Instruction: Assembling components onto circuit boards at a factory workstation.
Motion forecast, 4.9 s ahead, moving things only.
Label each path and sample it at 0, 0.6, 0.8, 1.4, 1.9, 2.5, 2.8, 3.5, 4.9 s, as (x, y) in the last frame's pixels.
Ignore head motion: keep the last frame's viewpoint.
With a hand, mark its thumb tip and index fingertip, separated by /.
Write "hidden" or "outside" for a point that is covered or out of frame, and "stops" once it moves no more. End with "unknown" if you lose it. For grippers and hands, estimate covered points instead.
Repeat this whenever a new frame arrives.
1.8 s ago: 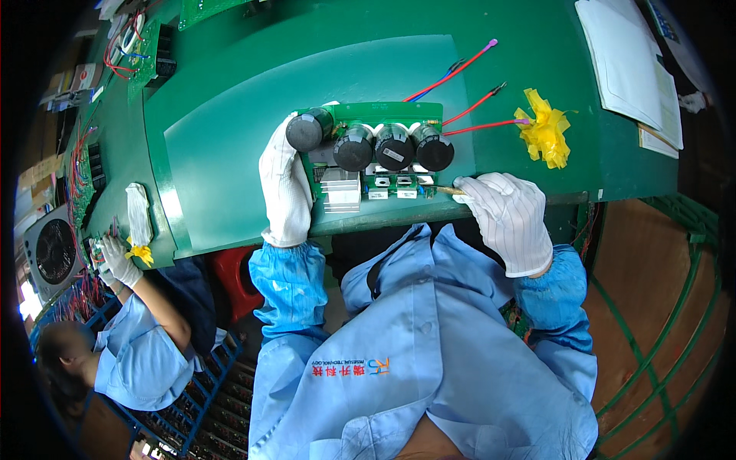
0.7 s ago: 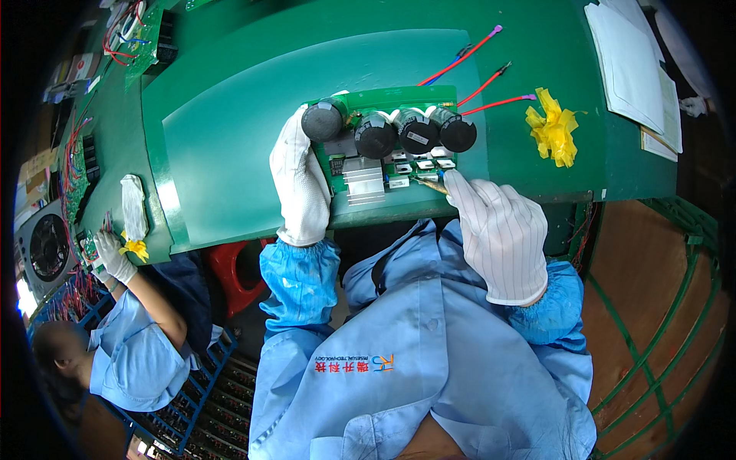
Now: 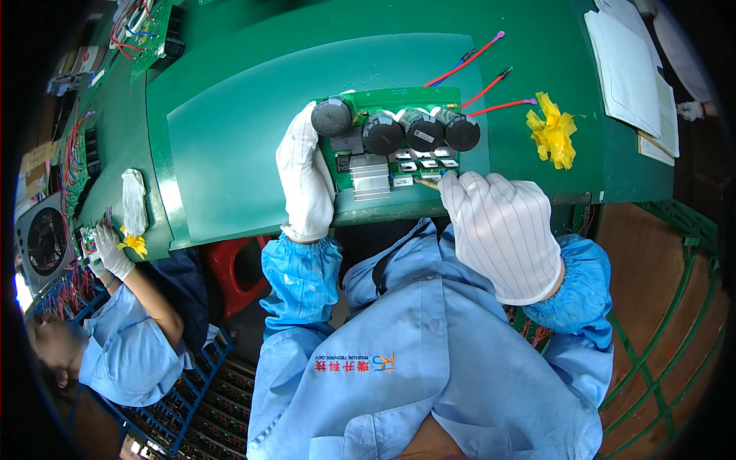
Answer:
green circuit board with four black capacitors: (393, 140) (392, 141) (392, 141) (386, 140) (381, 139) (373, 101) (398, 66) (478, 189) (655, 179)
scraper blade with tape-wrapped handle: (430, 184) (423, 185) (412, 185) (407, 185) (403, 185) (518, 188) (520, 194) (533, 197) hidden
left hand: (303, 123)/(316, 104) (304, 126)/(314, 105) (305, 126)/(317, 105) (307, 121)/(321, 105) (306, 121)/(318, 106) (297, 76)/(300, 60) (343, 19)/outside (439, 149)/(463, 127) (310, 113)/(273, 69)
right hand: (464, 199)/(467, 191) (461, 199)/(448, 172) (454, 202)/(443, 177) (437, 201)/(433, 179) (438, 203)/(431, 179) (526, 204)/(534, 179) (529, 205)/(542, 183) (516, 180)/(529, 149) (665, 177)/(658, 134)

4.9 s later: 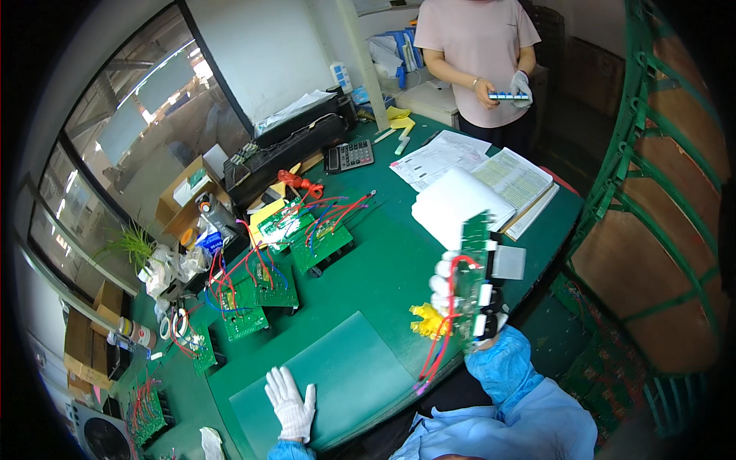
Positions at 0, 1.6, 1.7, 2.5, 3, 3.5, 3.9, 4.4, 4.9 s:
green circuit board with four black capacitors: (476, 279) (361, 375) (360, 374) (350, 375) (360, 371) (361, 371) (356, 372) stops
scraper blade with tape-wrapped handle: hidden (395, 351) (390, 352) (380, 354) (396, 343) (396, 340) (405, 342) (388, 362) (381, 359)
left hand: (315, 388)/(283, 368) (318, 346)/(348, 336) (315, 346)/(343, 335) (308, 350)/(332, 337) stops
right hand: (482, 266)/(449, 261) (381, 363)/(384, 362) (376, 360)/(378, 354) (371, 360)/(368, 349) (386, 358)/(382, 352) (394, 356)/(371, 348) (392, 349)/(395, 331) (394, 368)/(384, 352) (397, 366)/(381, 351)

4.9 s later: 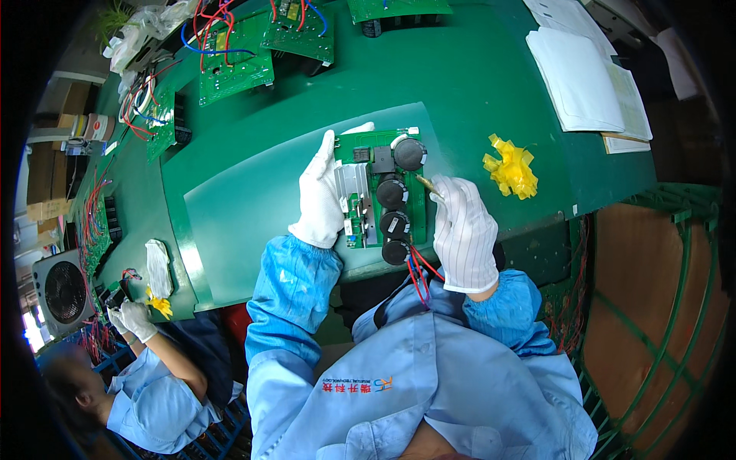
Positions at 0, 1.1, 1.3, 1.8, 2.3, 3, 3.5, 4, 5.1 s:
scraper blade with tape-wrapped handle: (429, 185) (449, 204) (450, 203) (453, 203) (451, 200) stops
right hand: (444, 204)/(439, 176) (425, 208)/(427, 197) (424, 207)/(427, 196) (428, 211)/(430, 202) (428, 208)/(427, 201) (429, 208)/(429, 197) (428, 201)/(432, 196) stops

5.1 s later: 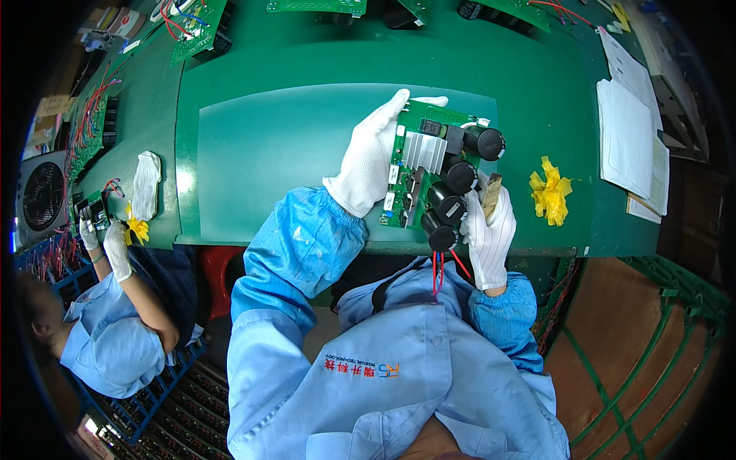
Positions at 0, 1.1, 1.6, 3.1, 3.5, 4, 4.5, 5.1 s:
green circuit board with four black capacitors: (434, 170) (433, 170) (433, 169) (388, 186) (395, 196) stops
scraper blade with tape-wrapped handle: (490, 197) (488, 197) (487, 196) (476, 221) (487, 229) (462, 246) (458, 253) (436, 249)
left hand: (400, 92)/(440, 103) (397, 96)/(437, 106) (399, 96)/(439, 106) (309, 190)/(320, 150) (331, 232)/(334, 208) (369, 235)/(397, 219) (396, 251)/(402, 223) (412, 240)/(424, 211)
right hand: (467, 195)/(471, 191) (467, 193)/(474, 184) (464, 197)/(472, 184) (458, 221)/(441, 207) (465, 224)/(462, 205) (456, 241)/(458, 202) (446, 243)/(455, 205) (442, 237)/(440, 201)

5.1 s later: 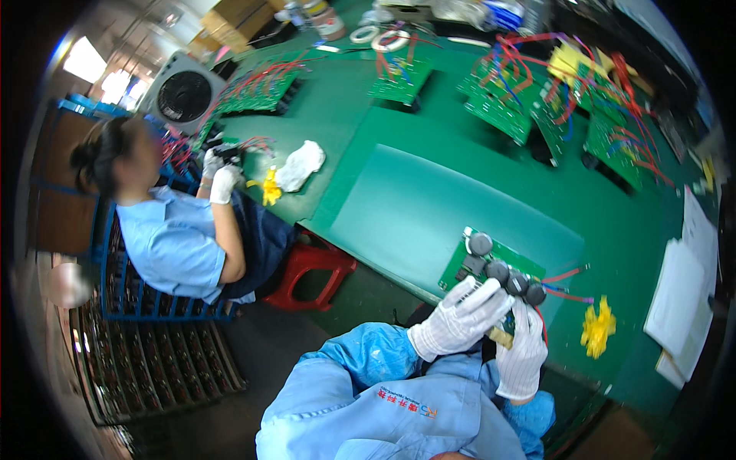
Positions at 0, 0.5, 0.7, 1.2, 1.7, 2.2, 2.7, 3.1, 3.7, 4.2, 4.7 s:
green circuit board with four black capacitors: (492, 276) (492, 276) (492, 276) (492, 276) (492, 276) (492, 276) (492, 276) (492, 276) (509, 275) stops
scraper blade with tape-wrapped handle: (500, 337) (511, 331) (512, 330) (569, 324) hidden hidden hidden (583, 284) (560, 310) stops
left hand: (486, 323)/(507, 304) (499, 313)/(516, 301) (499, 313)/(514, 301) (520, 310)/(538, 286) (607, 204)/(610, 164) (546, 210)/(557, 173) (506, 189)/(532, 150) (548, 176)/(564, 158) (467, 227)/(489, 227) (466, 222)/(484, 220) (469, 221)/(489, 220)
right hand: (508, 331)/(520, 301) (517, 327)/(527, 302) (516, 327)/(526, 303) (569, 303)/(562, 289) (565, 305)/(562, 303) (561, 280)/(565, 274) (558, 270)/(558, 263) (574, 272)/(570, 260) (571, 287)/(558, 268) (570, 290)/(559, 271) (564, 293)/(554, 277)

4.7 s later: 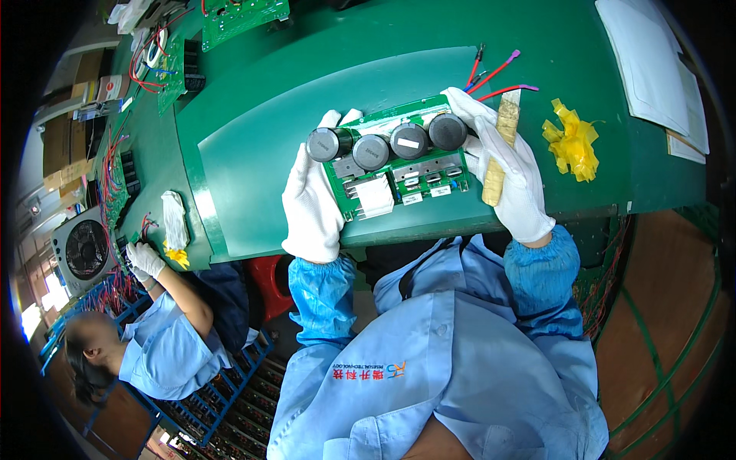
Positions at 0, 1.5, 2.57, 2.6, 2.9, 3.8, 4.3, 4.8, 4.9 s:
green circuit board with four black capacitors: (391, 158) (383, 161) (378, 168) (377, 168) (377, 168) (384, 169) stops
scraper blade with tape-wrapped handle: (500, 149) (504, 149) (507, 152) (506, 151) (510, 148) (517, 149) (514, 149) stops
right hand: (489, 130)/(466, 116) (492, 122)/(469, 107) (494, 120)/(467, 101) (495, 120)/(467, 101) (500, 118)/(472, 98) (507, 120)/(474, 106) (507, 120)/(472, 106) (502, 121)/(471, 104) (500, 121)/(467, 103)

